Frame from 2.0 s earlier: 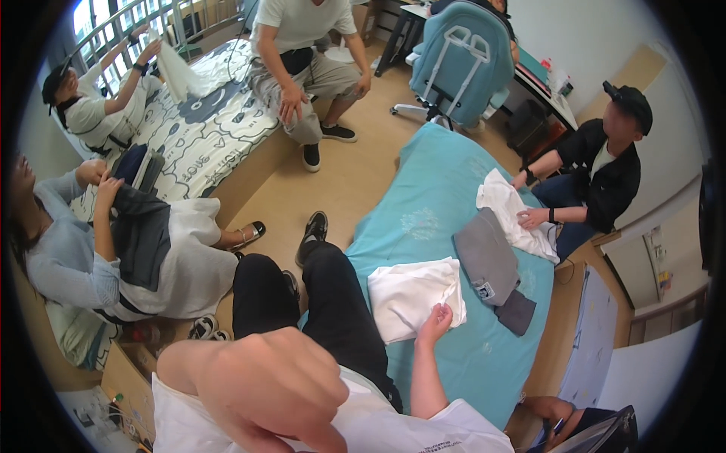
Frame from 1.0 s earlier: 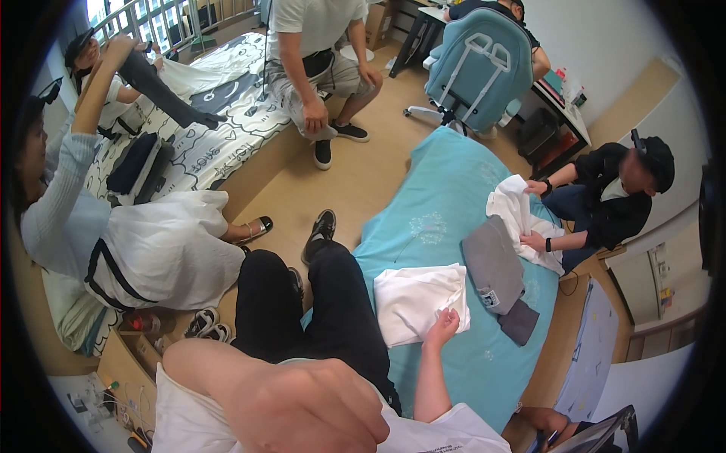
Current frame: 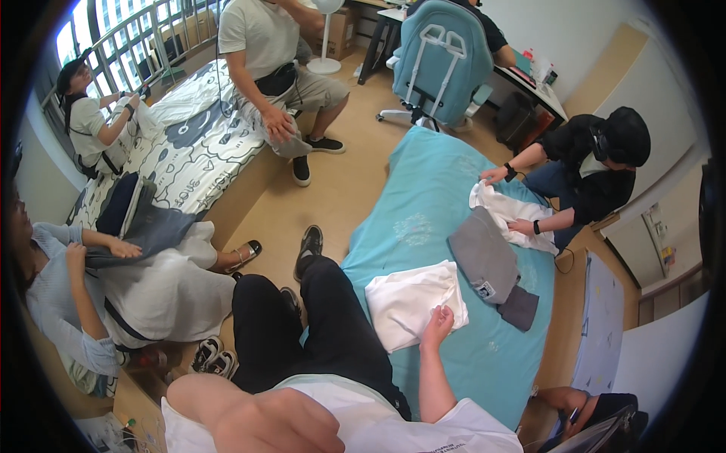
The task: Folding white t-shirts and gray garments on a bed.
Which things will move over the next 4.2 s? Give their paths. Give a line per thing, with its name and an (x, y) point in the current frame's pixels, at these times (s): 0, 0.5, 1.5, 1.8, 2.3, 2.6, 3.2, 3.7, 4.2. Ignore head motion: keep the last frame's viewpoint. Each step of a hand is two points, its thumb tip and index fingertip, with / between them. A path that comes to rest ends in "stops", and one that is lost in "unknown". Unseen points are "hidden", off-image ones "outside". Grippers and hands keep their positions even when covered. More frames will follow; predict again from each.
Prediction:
left hand: outside outside (376, 304)/(372, 292) (367, 299)/(365, 285) (376, 337)/(387, 320) (390, 352)/(391, 345) (384, 349)/(376, 346) (377, 297)/(363, 291) (367, 293)/(362, 294)
right hand: (439, 308)/(444, 307) (424, 311)/(437, 305) (458, 313)/(464, 313) (456, 306)/(467, 304) (426, 319)/(440, 306) (430, 318)/(444, 307) (445, 312)/(460, 302) (363, 340)/(376, 324) (364, 334)/(382, 318)

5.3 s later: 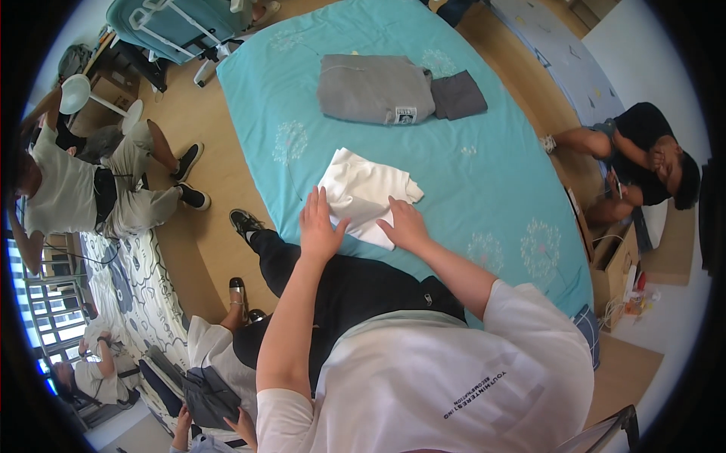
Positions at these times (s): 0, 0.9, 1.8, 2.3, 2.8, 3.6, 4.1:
white t-shirt: (366, 196) (361, 211) (372, 188) (374, 167) (378, 192) (382, 190) (379, 173)
left hand: (343, 215)/(328, 195) (318, 259)/(322, 245) (339, 191)/(313, 199) (341, 158)/(341, 163) (339, 231)/(341, 219) (373, 208)/(368, 188) (372, 181)/(362, 174)
right hand: (380, 223)/(390, 198) (380, 267)/(381, 261) (413, 184)/(426, 191) (405, 159)/(401, 156) (420, 219)/(414, 208) (386, 234)/(374, 216) (401, 169)/(386, 160)

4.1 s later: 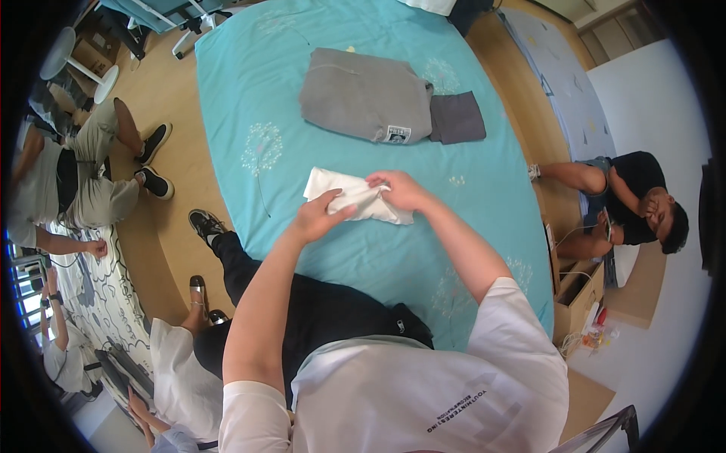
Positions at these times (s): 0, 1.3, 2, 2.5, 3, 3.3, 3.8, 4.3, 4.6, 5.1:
white t-shirt: (357, 197) (342, 198) (350, 193) (338, 183) (350, 202) (428, 184) (460, 211) (461, 210) (464, 205) (428, 131)
left hand: (349, 210)/(339, 196) (374, 208)/(379, 184) (232, 285)/(221, 277) (256, 311)/(245, 300) (269, 323)/(255, 311) (256, 314)/(242, 301) (260, 247)/(243, 233) (282, 223)/(270, 218) (283, 248)/(271, 238) (304, 268)/(299, 258)
right hand: (382, 195)/(367, 183) (361, 216)/(369, 186) (366, 222)/(375, 184) (360, 213)/(369, 179) (374, 231)/(382, 207) (440, 212)/(454, 199) (450, 245)/(465, 235) (450, 243)/(474, 228) (451, 237)/(474, 224) (410, 146)/(406, 141)

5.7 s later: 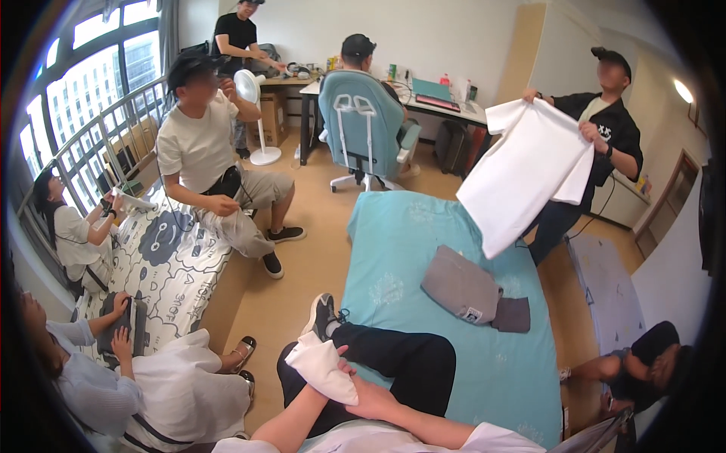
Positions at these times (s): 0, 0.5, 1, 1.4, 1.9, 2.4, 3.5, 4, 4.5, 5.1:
white t-shirt: (321, 368) (335, 380) (367, 372) (374, 354) (388, 365) (396, 367) (363, 373) (380, 378) (376, 379) (375, 363)
left hand: (323, 349)/(345, 348) (348, 355)/(369, 349) (344, 360)/(367, 360) (372, 363)/(376, 352) (387, 373)/(388, 365) (392, 376)/(399, 384) (355, 366)/(366, 358) (378, 383)/(368, 351) (380, 378)/(369, 363) (376, 372)/(366, 347)
right hand: (347, 405)/(353, 379) (356, 408)/(351, 402) (377, 390)/(371, 381) (396, 378)/(388, 366) (395, 372)/(395, 356) (395, 366)/(396, 350) (406, 364)/(393, 347) (385, 387)/(390, 360) (382, 386)/(393, 359) (375, 371)/(384, 354)

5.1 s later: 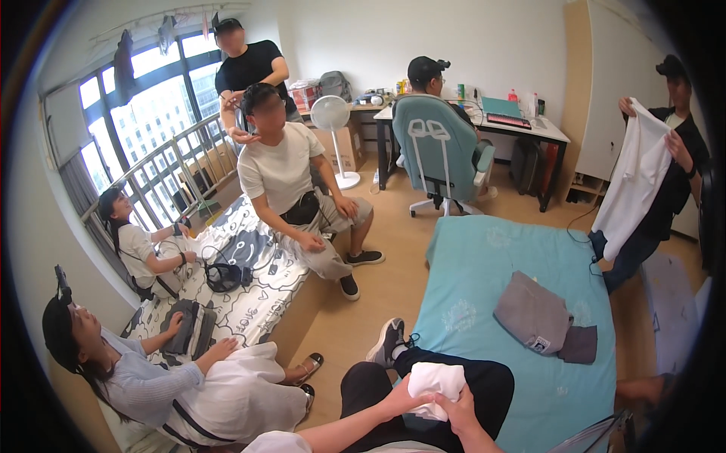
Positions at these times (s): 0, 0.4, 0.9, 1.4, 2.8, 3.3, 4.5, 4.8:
white t-shirt: (436, 388) (442, 395) (443, 392) (448, 398) (534, 401) stops
left hand: (435, 397)/(429, 372) (439, 411)/(436, 382) (440, 401)/(436, 380) (447, 393)/(447, 379) (392, 371)/(381, 362) (390, 367)/(380, 362) stops
right hand: (434, 396)/(446, 380) (447, 396)/(454, 383) (444, 399)/(454, 381) (449, 408)/(464, 388) (544, 398)/(540, 391) stops

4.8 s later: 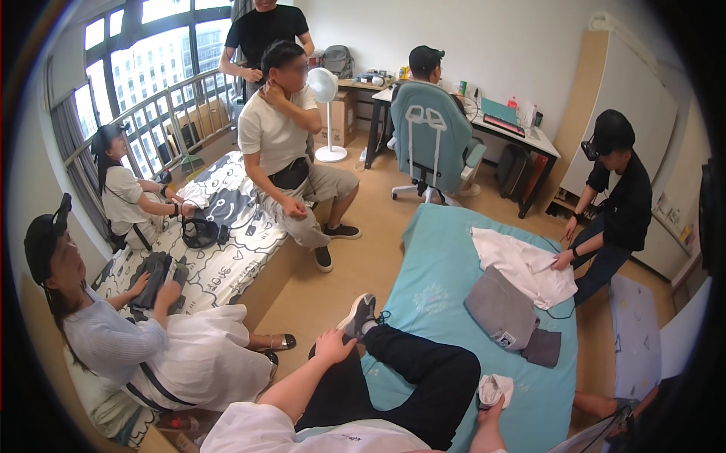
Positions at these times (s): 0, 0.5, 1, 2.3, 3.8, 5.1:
right hand: (505, 393)/(498, 387) (507, 395)/(493, 399) (501, 400)/(495, 405) (495, 402)/(487, 408) stops

